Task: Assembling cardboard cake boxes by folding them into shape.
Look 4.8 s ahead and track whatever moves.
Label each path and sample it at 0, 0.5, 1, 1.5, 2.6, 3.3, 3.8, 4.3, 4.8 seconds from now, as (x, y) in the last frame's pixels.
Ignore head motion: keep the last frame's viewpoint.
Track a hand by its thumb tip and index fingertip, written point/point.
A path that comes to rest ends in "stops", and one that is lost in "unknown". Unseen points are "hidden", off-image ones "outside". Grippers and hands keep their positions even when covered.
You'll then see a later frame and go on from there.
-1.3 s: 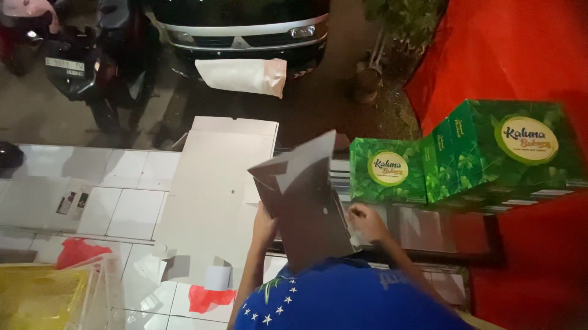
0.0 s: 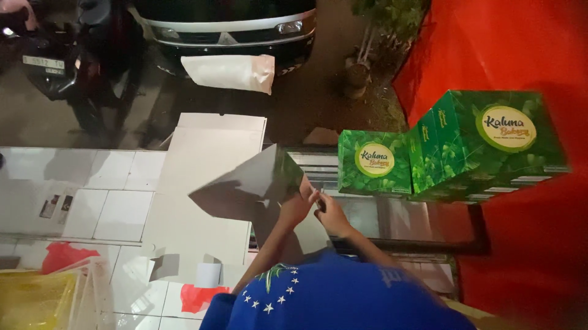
partly folded green cake box with grey interior: (271, 202) (270, 189) (268, 192) (271, 196) (278, 199) (283, 198) (284, 200) stops
left hand: (315, 196)/(308, 181) (306, 189)/(305, 170) (300, 186)/(304, 171) (305, 188)/(298, 180) (316, 195)/(310, 190) (316, 201)/(314, 199) (317, 202)/(320, 201) (317, 201)/(308, 195) (315, 198)/(315, 195)
right hand: (316, 212)/(314, 197) (315, 212)/(316, 193) (312, 202)/(310, 193) (316, 193)/(319, 194) (321, 191)/(318, 194) (325, 195)/(321, 196) (326, 198)/(324, 200) (324, 200)/(322, 203) (321, 197)/(319, 200)

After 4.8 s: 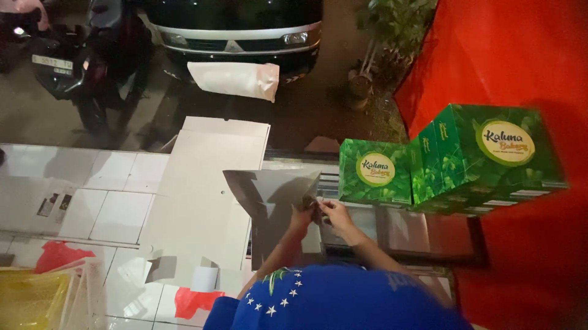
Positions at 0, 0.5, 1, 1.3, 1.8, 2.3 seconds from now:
left hand: (314, 203)/(315, 200) (317, 201)/(320, 199) (315, 203)/(314, 198) (319, 203)/(318, 195) (319, 211)/(311, 190) (317, 188)/(319, 181)
right hand: (320, 202)/(318, 205) (319, 203)/(319, 200) (320, 204)/(325, 195) (320, 202)/(320, 196) (322, 201)/(321, 200) (311, 209)/(323, 180)

